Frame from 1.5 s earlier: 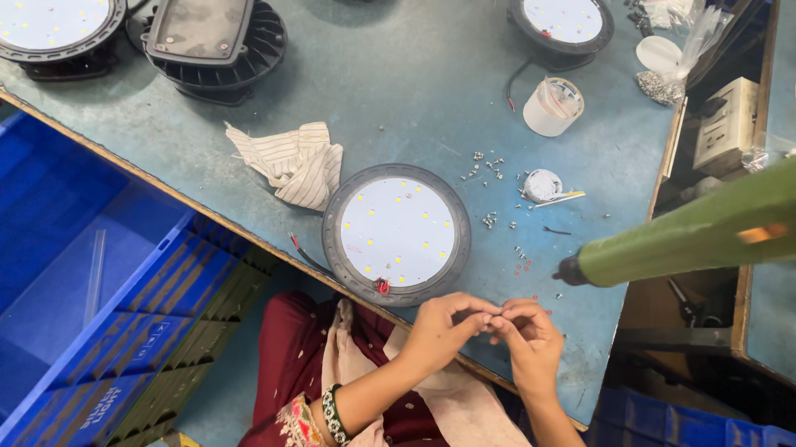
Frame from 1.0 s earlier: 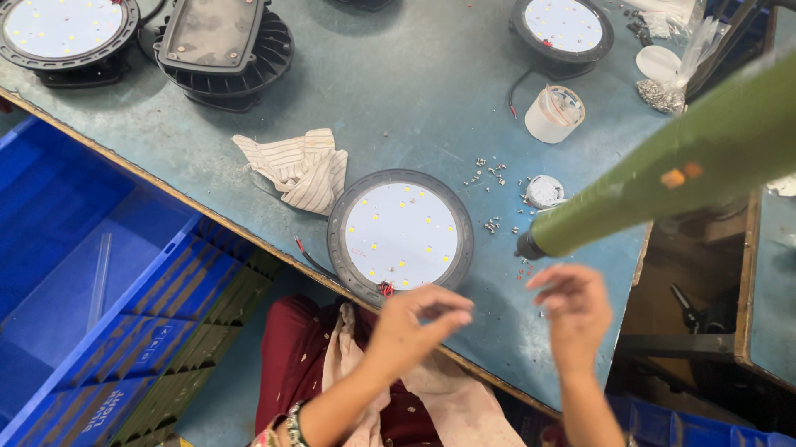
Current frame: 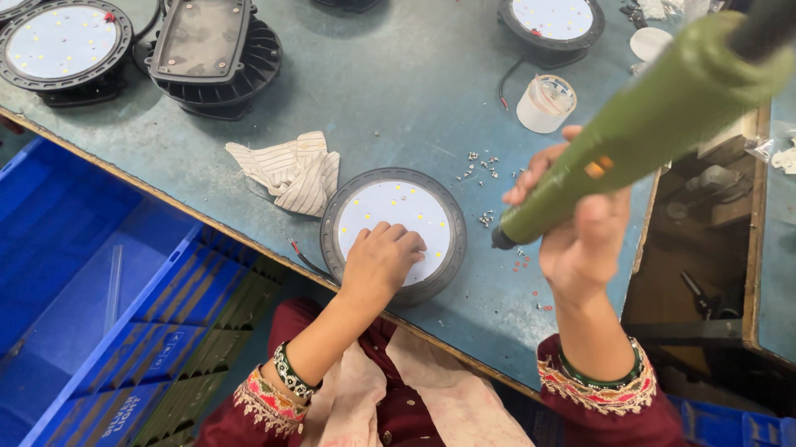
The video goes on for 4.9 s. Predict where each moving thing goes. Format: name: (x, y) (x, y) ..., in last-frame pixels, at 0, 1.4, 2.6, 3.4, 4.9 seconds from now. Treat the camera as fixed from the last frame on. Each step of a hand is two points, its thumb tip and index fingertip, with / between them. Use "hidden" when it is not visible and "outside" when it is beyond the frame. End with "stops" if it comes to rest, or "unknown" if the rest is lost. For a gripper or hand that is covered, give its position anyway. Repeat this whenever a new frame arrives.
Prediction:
green electric screwdriver: (628, 137) (531, 184) (559, 205) (557, 198) (741, 148)
left hand: (419, 257)/(418, 250) (421, 258)/(422, 255) (420, 260)/(422, 257) (418, 261)/(422, 257) (499, 271)/(506, 263)
right hand: (604, 210)/(570, 150) (544, 222)/(462, 200) (583, 251)/(489, 218) (586, 242)/(492, 215) (581, 277)/(585, 256)

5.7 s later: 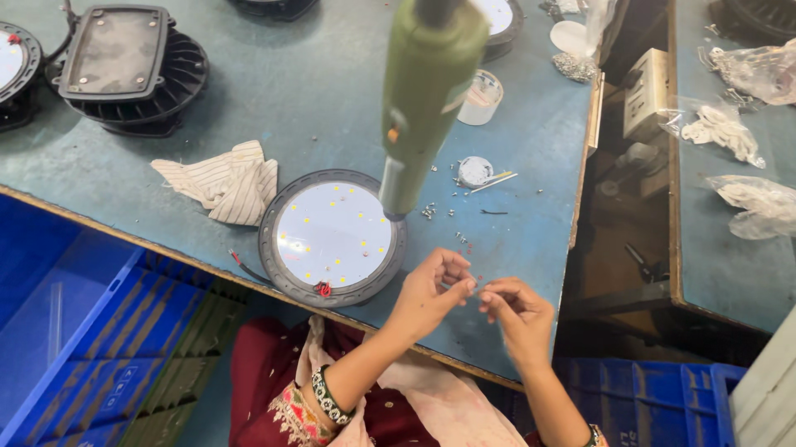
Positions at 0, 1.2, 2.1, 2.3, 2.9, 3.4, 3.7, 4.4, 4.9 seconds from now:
green electric screwdriver: (423, 99) (423, 99) (423, 99) (556, 78) (457, 110) (399, 110) (394, 110) (365, 104) (337, 96)
small silver screw: (474, 287) (397, 305) (303, 247) (314, 212) (318, 208) stops
left hand: (472, 282)/(466, 266) (380, 314)/(384, 301) (303, 252)/(303, 244) (313, 216)/(311, 209) (320, 212)/(315, 204) stops
right hand: (487, 295)/(487, 291) (407, 307)/(416, 301) (476, 240)/(520, 216) (477, 140)/(527, 69) (401, 146)/(377, 104) (365, 129)/(341, 109) (369, 123)/(343, 109) (349, 117)/(327, 109) (319, 104)/(308, 108)

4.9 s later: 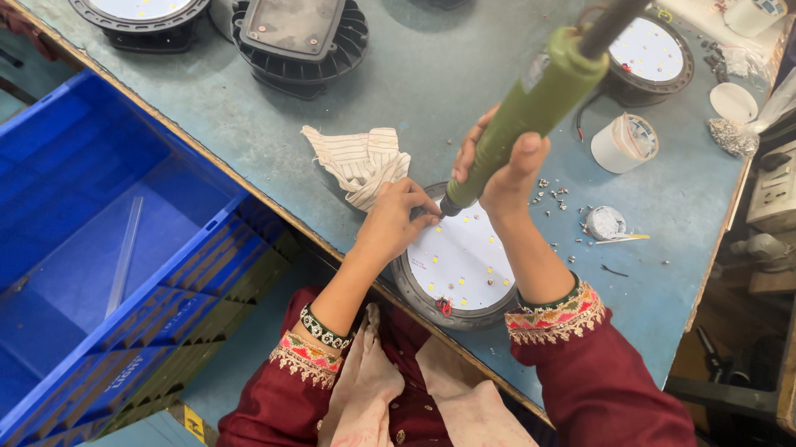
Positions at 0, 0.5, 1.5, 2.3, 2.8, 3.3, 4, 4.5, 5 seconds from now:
green electric screwdriver: (522, 124) (529, 122) (763, 179) (763, 179) (763, 179) (763, 179) (763, 179) (763, 179) (770, 160)
small silver screw: hidden hidden hidden hidden hidden (517, 345) (504, 350) (429, 274) (426, 253)
left hand: (436, 223)/(436, 215) (435, 223)/(437, 215) (569, 340)/(569, 319) (566, 341)/(567, 334) (549, 377)/(554, 369) (505, 348)/(512, 339) (496, 358)/(504, 341) (418, 285)/(423, 274) (417, 259)/(419, 252)
right hand: (536, 141)/(483, 127) (541, 148)/(488, 123) (580, 295)/(578, 281) (577, 290)/(578, 282) (589, 313)/(591, 307) (518, 348)/(526, 344) (505, 352)/(510, 346) (677, 343)/(786, 323) (742, 194)/(767, 143)

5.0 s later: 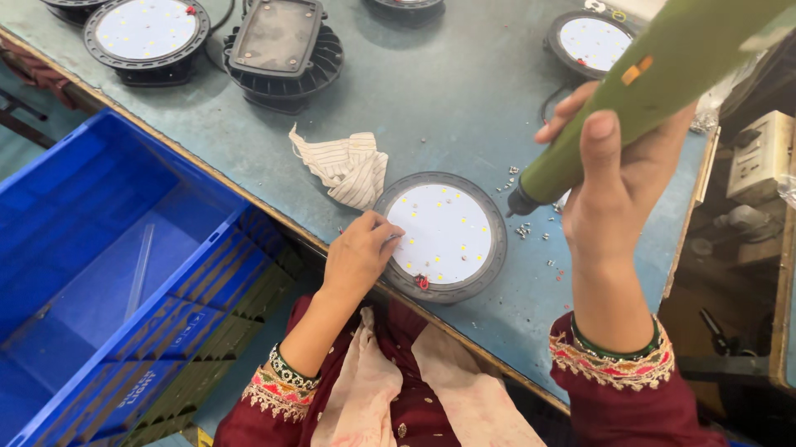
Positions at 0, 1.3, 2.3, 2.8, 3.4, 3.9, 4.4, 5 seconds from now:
green electric screwdriver: (634, 93) (479, 154) (455, 146) (594, 127) outside stops
left hand: (396, 240)/(397, 234) (398, 238)/(399, 231) (397, 238)/(396, 230) (396, 236)/(394, 222) (529, 320)/(529, 305) (541, 312)/(539, 296) (547, 277)/(552, 268) (566, 302)/(565, 296)
right hand: (605, 117)/(634, 82) (492, 184)/(449, 160) (468, 176)/(427, 161) (573, 195)/(533, 135) (570, 257)/(569, 244) (562, 256)/(564, 249) (583, 303)/(584, 301) (575, 309)/(574, 308)

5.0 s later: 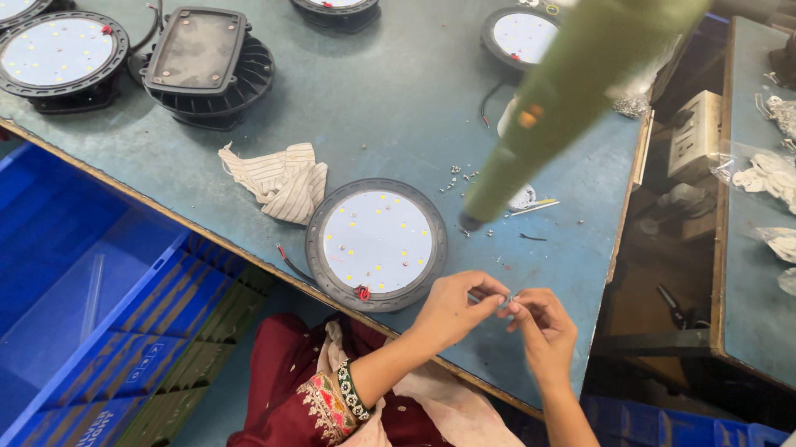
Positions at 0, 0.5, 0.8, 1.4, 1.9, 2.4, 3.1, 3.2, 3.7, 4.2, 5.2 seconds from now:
green electric screwdriver: (566, 93) (566, 93) (566, 93) (557, 103) (554, 157) (579, 178) (499, 160) (503, 160) (494, 158) (491, 152) (486, 157)
small silver screw: (507, 300) (487, 302) (466, 297) (395, 234) (406, 224) stops
left hand: (500, 298)/(501, 292) (476, 303)/(484, 295) (454, 305)/(463, 294) (389, 242)/(391, 232) (403, 229)/(404, 223) stops
right hand: (513, 304)/(513, 303) (490, 304)/(494, 301) (473, 298)/(482, 291) (467, 150)/(542, 67) (475, 174)/(521, 119) (560, 206)/(560, 143) (499, 187)/(457, 153) (500, 186)/(457, 153) (487, 181)/(445, 151) stops

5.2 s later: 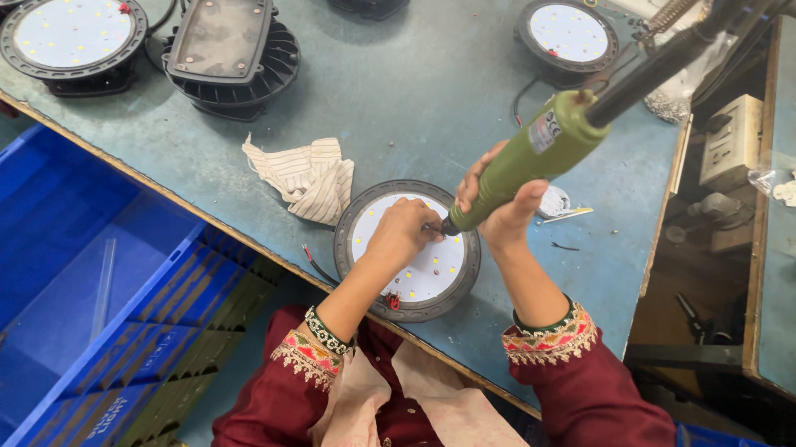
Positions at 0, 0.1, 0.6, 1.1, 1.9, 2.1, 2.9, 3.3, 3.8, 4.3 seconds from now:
green electric screwdriver: (525, 161) (534, 164) (541, 172) (543, 166) (541, 152) (550, 156) (579, 188) (571, 198) (548, 198) (516, 183)
small silver screw: (443, 235) (446, 234) (448, 238) (449, 236) (451, 235) (452, 236) hidden hidden hidden (414, 247)
left hand: (439, 239)/(441, 229) (440, 240)/(442, 231) (439, 239)/(444, 234) (444, 240)/(445, 232) (443, 240)/(447, 231) (444, 241)/(448, 233) (411, 241)/(412, 236) (404, 248)/(403, 245) (409, 249)/(408, 246) (410, 252)/(410, 242)
right hand: (552, 195)/(493, 160) (557, 196)/(497, 160) (565, 208)/(505, 170) (566, 204)/(504, 167) (567, 181)/(504, 157) (576, 187)/(510, 160) (602, 230)/(538, 188) (593, 240)/(530, 189) (572, 242)/(511, 189) (545, 224)/(479, 180)

